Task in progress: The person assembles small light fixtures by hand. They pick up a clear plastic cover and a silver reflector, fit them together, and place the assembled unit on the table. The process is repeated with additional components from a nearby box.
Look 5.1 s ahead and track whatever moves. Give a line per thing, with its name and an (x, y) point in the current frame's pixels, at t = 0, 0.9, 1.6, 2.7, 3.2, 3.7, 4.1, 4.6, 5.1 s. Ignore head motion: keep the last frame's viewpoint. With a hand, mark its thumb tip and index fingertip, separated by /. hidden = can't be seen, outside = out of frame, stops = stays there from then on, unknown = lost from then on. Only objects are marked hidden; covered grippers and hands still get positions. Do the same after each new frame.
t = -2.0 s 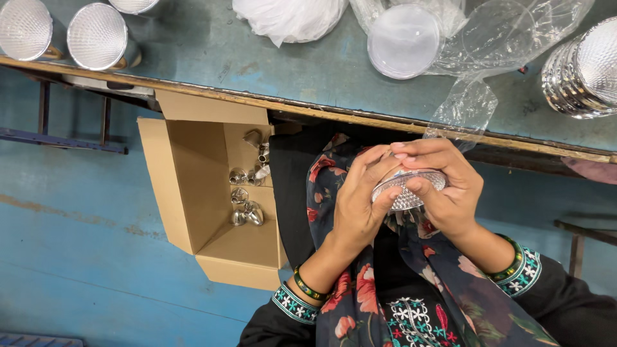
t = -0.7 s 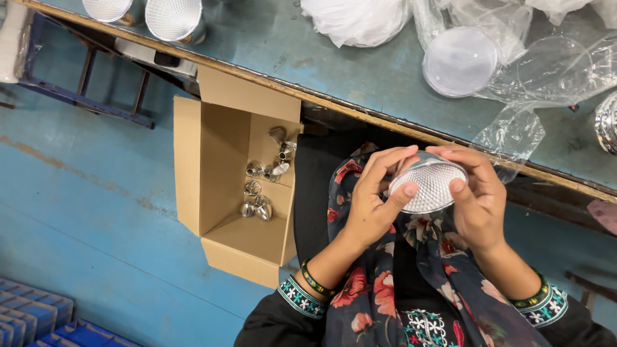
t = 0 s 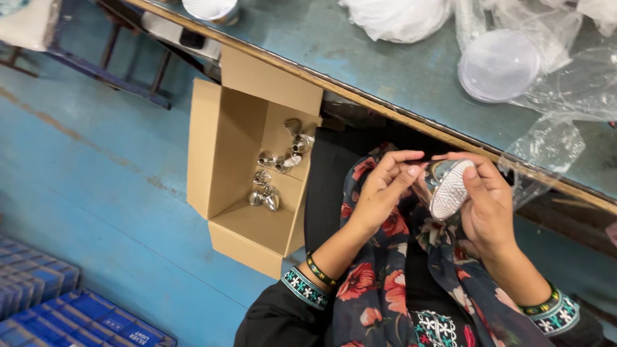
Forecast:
silver reflector with clear cover: (443, 188) (140, 81) (151, 7) (288, 148) (297, 139) (293, 137) hidden hidden hidden
silver reflector with clear cover: outside outside outside outside outside outside outside outside (232, 37)
left hand: (413, 168)/(420, 154) (261, 64)/(161, 60) outside (301, 140)/(292, 141) (317, 128)/(306, 123) (313, 125)/(315, 115) (281, 135)/(275, 133) (183, 1)/outside (263, 76)/(220, 31)
right hand: (471, 166)/(453, 157) (472, 115)/(465, 116) (476, 116)/(470, 117) (428, 156)/(433, 136) (510, 195)/(496, 181) (519, 196)/(502, 184) (510, 188)/(490, 177) (417, 145)/(415, 128) (396, 139)/(394, 124)

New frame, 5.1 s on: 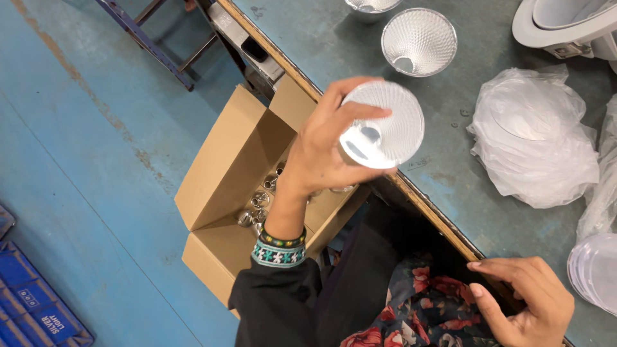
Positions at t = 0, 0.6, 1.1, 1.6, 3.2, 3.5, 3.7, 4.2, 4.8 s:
silver reflector with clear cover: (381, 125) (349, 150) (310, 187) (337, 186) hidden hidden hidden hidden hidden
silver reflector with clear cover: (418, 42) (418, 42) (418, 42) (418, 42) (418, 42) (418, 42) (418, 42) (350, 50) (308, 187)
silver reflector with clear cover: (372, 6) (372, 6) hidden hidden (374, 16) outside outside (265, 23) hidden
left hand: (385, 171)/(374, 116) (329, 177)/(351, 101) (314, 175)/(305, 184) (352, 186)/(347, 177) (413, 45)/(426, 32) unknown
right hand: (477, 282)/(482, 267) (476, 287)/(483, 273) (491, 300)/(498, 281) outside/(521, 332) (478, 279)/(488, 264) (477, 278)/(489, 264) (474, 278)/(486, 264) (475, 280)/(485, 266) (482, 293)/(489, 277)

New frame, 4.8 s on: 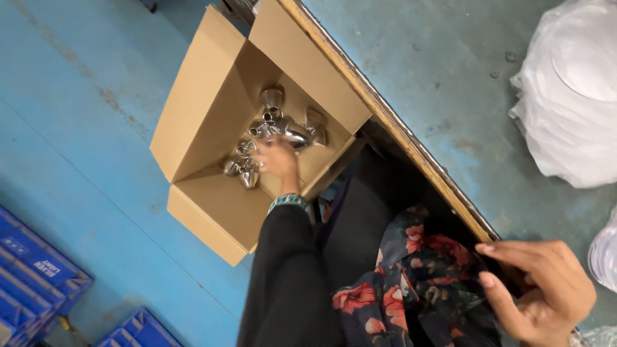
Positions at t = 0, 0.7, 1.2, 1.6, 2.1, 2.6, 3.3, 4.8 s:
left hand: (287, 140)/(284, 138) (322, 132)/(318, 128) (329, 128)/(324, 125) (335, 125)/(334, 121) (323, 133)/(320, 130) (321, 184)/(318, 180) (390, 214)/(390, 227) outside
right hand: (484, 265)/(494, 248) (506, 316)/(505, 289) (500, 314)/(498, 284) (497, 312)/(498, 282) (482, 269)/(499, 251) (493, 271)/(510, 262) outside outside

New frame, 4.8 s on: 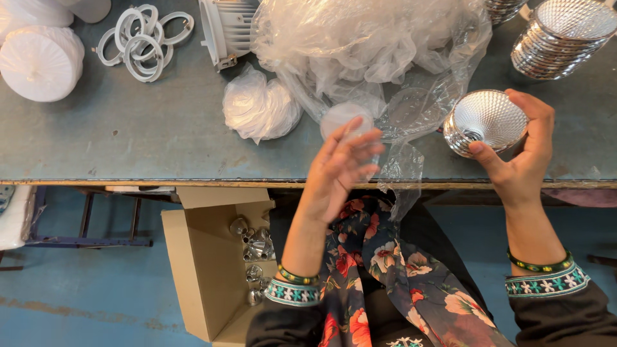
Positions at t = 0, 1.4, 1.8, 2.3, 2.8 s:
short stack of silver reflectors: (485, 124) (464, 118) stops
clear round plastic cover: hidden (349, 185) (342, 188) (370, 199) (381, 224)
left hand: (350, 160)/(358, 120) (318, 188)/(355, 158) (314, 201)/(326, 157) (340, 208)/(359, 194) (361, 231)/(374, 210)
right hand: (468, 145)/(514, 96) (400, 213)/(407, 208) (413, 195)/(423, 180) (389, 194)/(389, 187) (387, 203)/(380, 198)

